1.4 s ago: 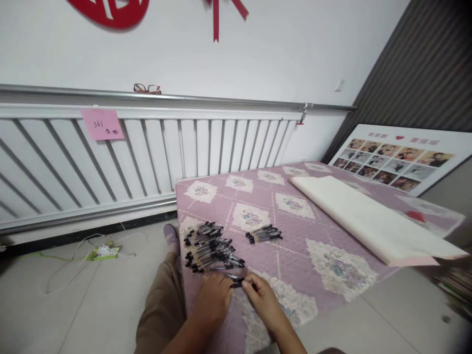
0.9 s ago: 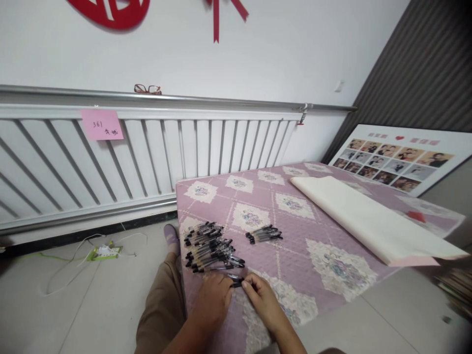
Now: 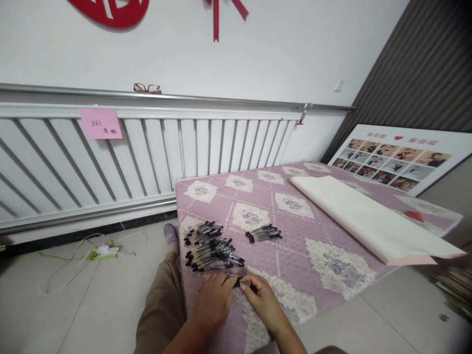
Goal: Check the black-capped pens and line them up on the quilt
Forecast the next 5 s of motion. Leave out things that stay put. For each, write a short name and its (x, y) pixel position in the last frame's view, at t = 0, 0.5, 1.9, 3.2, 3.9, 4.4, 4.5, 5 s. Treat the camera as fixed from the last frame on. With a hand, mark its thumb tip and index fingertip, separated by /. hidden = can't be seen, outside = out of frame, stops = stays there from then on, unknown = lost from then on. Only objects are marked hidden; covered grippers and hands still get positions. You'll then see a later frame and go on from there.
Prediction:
black-capped clear pen: (233, 284) (219, 287) (218, 286) (216, 284) (217, 277) stops
black-capped clear pen: hidden hidden hidden hidden hidden (269, 243) (269, 244) (264, 256)
left hand: (232, 288)/(238, 279) (236, 288)/(236, 290) (230, 286)/(233, 282) (230, 282)/(231, 277) (225, 276)/(230, 269) (226, 278)/(232, 271) stops
right hand: (241, 283)/(240, 286) (241, 284)/(242, 293) (246, 277)/(241, 272) (242, 271)/(237, 270) (252, 260)/(246, 255) (262, 247)/(262, 239) (261, 247)/(262, 241) (262, 255)/(261, 252)

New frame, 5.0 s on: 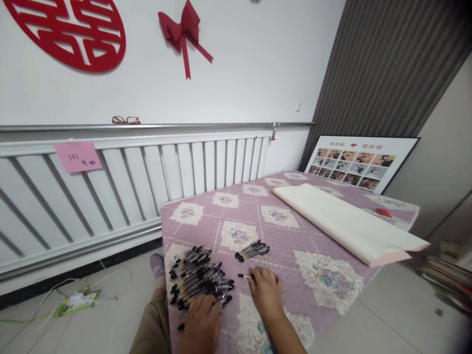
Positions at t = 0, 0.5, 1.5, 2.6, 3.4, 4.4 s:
black-capped clear pen: (254, 277) (257, 313) (235, 324) (231, 324) stops
clear and black pen cap: hidden hidden hidden (259, 306) (253, 287) (253, 287)
left hand: (215, 311)/(223, 304) (223, 324)/(228, 312) (225, 335)/(229, 329) (230, 328)/(237, 325) (225, 325)/(231, 318) (225, 323)/(228, 325)
right hand: (251, 277)/(250, 273) (252, 317)/(246, 310) (243, 310)/(243, 316) (257, 301)/(259, 307) (240, 308)/(249, 331) (237, 317)/(238, 314)

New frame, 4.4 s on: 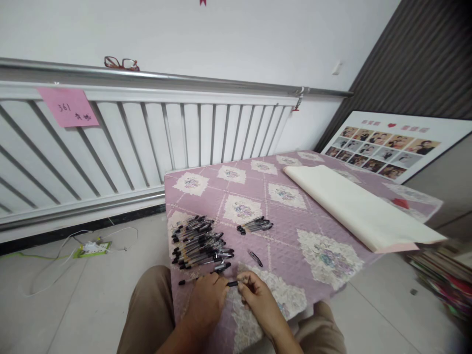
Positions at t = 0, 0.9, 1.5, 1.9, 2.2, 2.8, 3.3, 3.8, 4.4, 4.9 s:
black-capped clear pen: (227, 285) (227, 285) (227, 285) (226, 284) (227, 284) (225, 287) (205, 290) (206, 288) stops
clear and black pen cap: (255, 258) (255, 258) (255, 258) (255, 258) (255, 258) (255, 258) (255, 258) (255, 258) (249, 270) (233, 280)
left hand: (224, 285)/(227, 286) (225, 286)/(228, 286) (225, 287)/(228, 287) (224, 286)/(228, 287) (224, 285)/(227, 286) (224, 288)/(227, 285) (224, 289)/(226, 291) (223, 287)/(225, 285) (215, 290)/(220, 283) (216, 288)/(220, 285)
right hand: (237, 282)/(238, 279) (238, 275)/(244, 291) (238, 278)/(242, 290) (237, 278)/(243, 290) (240, 281)/(241, 279) (236, 286)/(235, 284) (238, 281)/(238, 279) (248, 272)/(246, 261) (255, 274)/(248, 267) (239, 286)/(229, 272)

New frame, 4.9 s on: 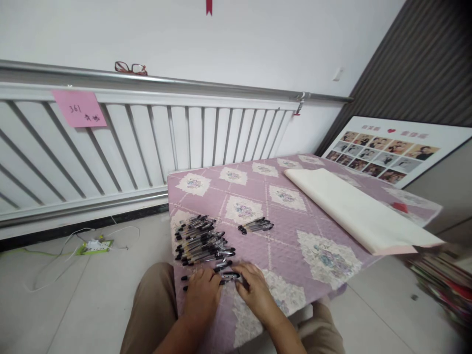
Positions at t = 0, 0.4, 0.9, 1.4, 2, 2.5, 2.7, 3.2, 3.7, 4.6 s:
black-capped clear pen: (210, 282) (209, 280) (208, 273) stops
black-capped clear pen: hidden hidden hidden (259, 229) (263, 243) (268, 256) (270, 264) (235, 290) (233, 290) (228, 283)
left hand: (218, 284)/(221, 281) (216, 279)/(220, 278) (216, 273)/(220, 270) (222, 281)/(224, 283) (220, 283)/(224, 285) (219, 285)/(224, 286) (220, 284)/(225, 286) (230, 301)/(230, 290) (225, 293)/(228, 293) (222, 287)/(227, 283)
right hand: (240, 283)/(230, 269) (231, 278)/(224, 270) (235, 267)/(232, 259) (251, 237)/(254, 225) (257, 247)/(255, 238) (257, 256)/(256, 250) (259, 267)/(257, 260) (241, 291)/(233, 285) (253, 279)/(252, 269) (236, 279)/(234, 278)

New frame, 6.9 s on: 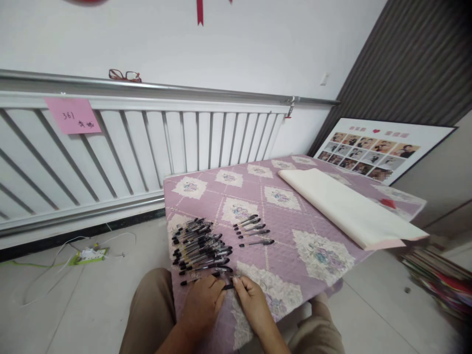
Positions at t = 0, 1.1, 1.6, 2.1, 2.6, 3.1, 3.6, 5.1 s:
black-capped clear pen: (223, 287) (224, 286) (224, 286) (223, 286) (223, 285) (224, 285) (223, 285) (207, 288)
right hand: (233, 277)/(238, 294) (234, 279)/(239, 291) (234, 278)/(239, 293) (233, 277)/(237, 290) (233, 280)/(234, 277) (238, 277)/(239, 281) (240, 277)/(239, 279) (235, 278)/(233, 275)

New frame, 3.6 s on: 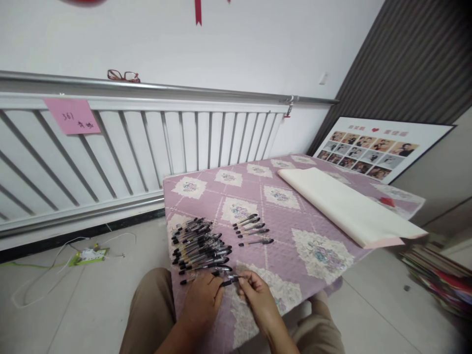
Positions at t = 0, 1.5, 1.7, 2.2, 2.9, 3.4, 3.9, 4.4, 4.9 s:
black-capped clear pen: (223, 284) (207, 287) (207, 287) (210, 285) stops
black-capped clear pen: (256, 243) (256, 243) (256, 243) (256, 243) (253, 243) (249, 258) (236, 286) (230, 287) (223, 283)
clear and black pen cap: hidden hidden hidden hidden hidden hidden hidden (242, 287) (254, 277)
left hand: (220, 287)/(224, 284) (219, 287)/(221, 288) (219, 287)/(221, 286) (219, 284)/(222, 283) (220, 278)/(227, 278) (225, 284)/(233, 280) (226, 282)/(231, 280) (228, 285)/(230, 283) (223, 283)/(227, 277)
right hand: (239, 276)/(238, 278) (234, 277)/(232, 274) (233, 279)/(228, 274) (240, 281)/(232, 271) (262, 247)/(260, 239) (255, 265)/(253, 260) (238, 285)/(236, 274) (236, 281)/(233, 288) (254, 274)/(254, 269)

